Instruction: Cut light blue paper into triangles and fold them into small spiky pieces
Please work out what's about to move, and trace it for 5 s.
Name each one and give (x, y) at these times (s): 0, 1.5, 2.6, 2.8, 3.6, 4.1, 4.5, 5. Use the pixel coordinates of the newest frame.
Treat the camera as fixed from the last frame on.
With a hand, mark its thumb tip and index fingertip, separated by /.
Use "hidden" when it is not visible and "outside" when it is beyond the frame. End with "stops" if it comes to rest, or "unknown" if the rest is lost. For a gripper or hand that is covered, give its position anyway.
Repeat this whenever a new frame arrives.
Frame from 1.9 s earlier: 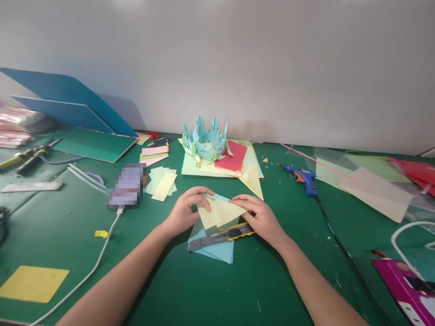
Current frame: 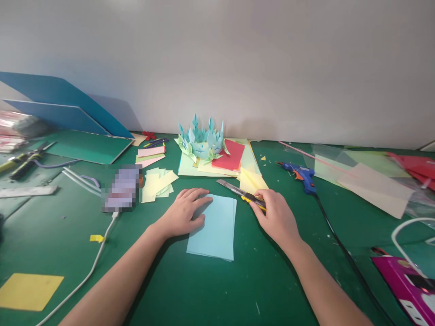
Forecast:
light blue paper sheet: (213, 226) (222, 231) (224, 221) (228, 220) (219, 209) (228, 224) (229, 226) (230, 220)
left hand: (202, 214)/(215, 201) (213, 226)/(215, 197) (210, 206)/(208, 196) (210, 203)/(207, 192) (214, 199)/(207, 204) (221, 207)/(210, 207) (223, 211)/(211, 200) (222, 214)/(217, 211)
right hand: (253, 200)/(252, 198) (230, 215)/(215, 200) (237, 204)/(240, 209) (241, 201)/(243, 205) (222, 221)/(219, 222) (224, 216)/(231, 223) (221, 222)/(231, 227) (225, 211)/(223, 213)

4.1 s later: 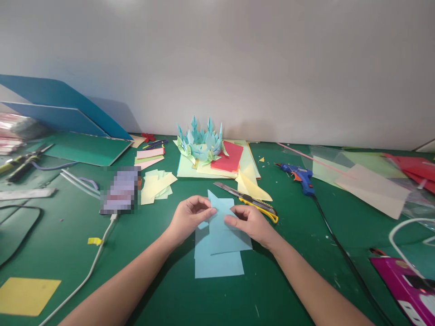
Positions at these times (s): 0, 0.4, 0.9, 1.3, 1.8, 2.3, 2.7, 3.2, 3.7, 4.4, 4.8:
light blue paper sheet: (226, 226) (228, 229) (228, 223) (228, 223) (228, 229) (227, 234) (227, 237) (225, 245) (226, 243) (216, 218) (207, 212)
left hand: (219, 209)/(209, 209) (221, 213)/(210, 202) (221, 216)/(216, 213) (221, 218)/(216, 211) (218, 221)/(221, 212) (216, 226)/(223, 220) (214, 230)/(225, 223) (211, 238)/(233, 225) (210, 235)/(231, 213) (205, 216)/(210, 186) (198, 199)/(198, 182)
right hand: (223, 219)/(230, 225) (220, 225)/(230, 229) (223, 213)/(222, 215) (223, 213)/(221, 214) (223, 205)/(225, 211) (222, 205)/(230, 211) (223, 202)/(227, 209) (225, 203)/(229, 209) (224, 198)/(226, 204) (222, 208)/(231, 213) (223, 208)/(230, 213)

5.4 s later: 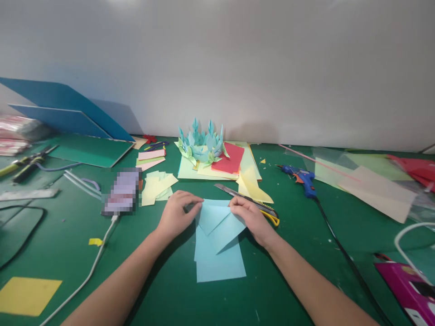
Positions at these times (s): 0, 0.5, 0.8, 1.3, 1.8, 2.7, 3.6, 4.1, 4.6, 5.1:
light blue paper sheet: (220, 223) (216, 228) (220, 219) (219, 220) (217, 198) (210, 224) (209, 216) stops
left hand: (201, 204)/(203, 204) (211, 211)/(212, 217) (190, 201)/(192, 205) (195, 196)/(198, 192) (194, 195)/(198, 198) (208, 215)/(215, 217) (203, 209)/(207, 209) (204, 221)/(211, 221) stops
right hand: (230, 208)/(235, 212) (221, 214)/(226, 218) (232, 202)/(238, 208) (230, 203)/(237, 208) (245, 189)/(234, 195) (219, 233)/(215, 235) (215, 219)/(226, 222) (219, 219)/(221, 212) (223, 220)/(224, 223) (224, 221)/(225, 224)

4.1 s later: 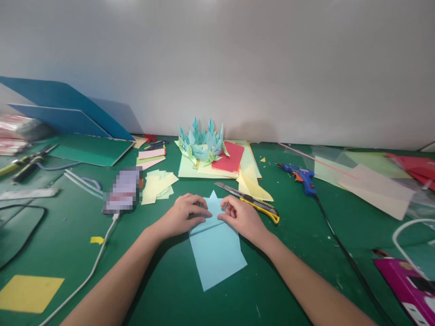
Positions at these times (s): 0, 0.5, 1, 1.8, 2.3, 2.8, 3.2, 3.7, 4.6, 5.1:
yellow and black utility knife: (249, 200) (249, 200) (249, 200) (249, 200) (249, 200) (249, 200) (249, 200) (243, 198) (247, 215) (247, 214)
right hand: (219, 217)/(222, 210) (223, 217)/(224, 220) (225, 218)/(225, 222) (224, 218)/(228, 222) (224, 219)/(228, 224) (209, 226)/(211, 235) (189, 233)/(193, 243) (247, 202)/(243, 200) (251, 218)/(234, 213) (239, 217)/(226, 215)

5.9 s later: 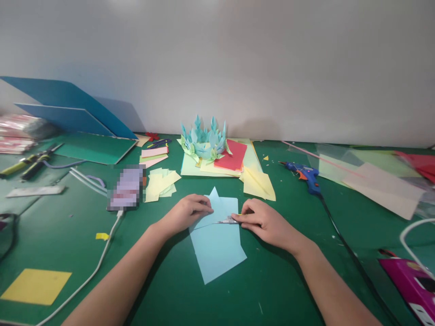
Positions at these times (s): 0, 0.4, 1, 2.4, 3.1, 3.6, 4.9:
yellow and black utility knife: (243, 220) (235, 222) (234, 224) (225, 233) (241, 200) (257, 205) (250, 202)
light blue paper sheet: (215, 211) (214, 209) (215, 210) (213, 212) (213, 208) (218, 201) (276, 183)
left hand: (209, 212)/(215, 215) (210, 212)/(216, 216) (210, 211)/(216, 216) (209, 212)/(215, 216) (212, 222)/(216, 194) (213, 219)/(225, 217) (216, 227)/(208, 201)
right hand: (243, 221)/(229, 219) (235, 224)/(222, 221) (228, 226)/(218, 224) (227, 233)/(215, 230) (237, 208)/(226, 197) (231, 215)/(216, 204) (247, 202)/(238, 195)

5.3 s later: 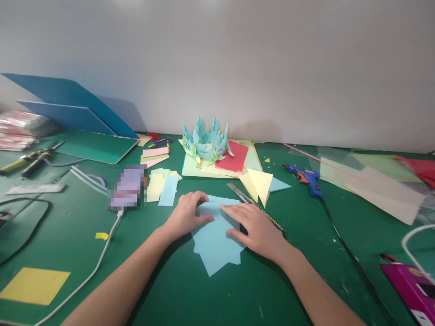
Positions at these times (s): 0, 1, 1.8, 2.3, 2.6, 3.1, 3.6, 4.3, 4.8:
light blue paper sheet: (217, 238) (225, 224) (223, 222) (219, 224) (217, 224) (223, 228) (222, 228) (220, 230) (224, 229)
left hand: (212, 217)/(207, 204) (213, 208)/(209, 205) (215, 211)/(210, 201) (215, 202)/(210, 215) (219, 211)/(212, 218) (222, 216)/(217, 216) (222, 213)/(215, 211) (221, 216)/(215, 211) (222, 216)/(221, 211)
right hand: (226, 230)/(217, 208) (239, 210)/(249, 187) (242, 207)/(252, 187) (228, 220)/(214, 224) (217, 234)/(212, 230) (221, 219)/(220, 223) (221, 218)/(236, 223) (221, 219)/(234, 222) (220, 216)/(223, 220)

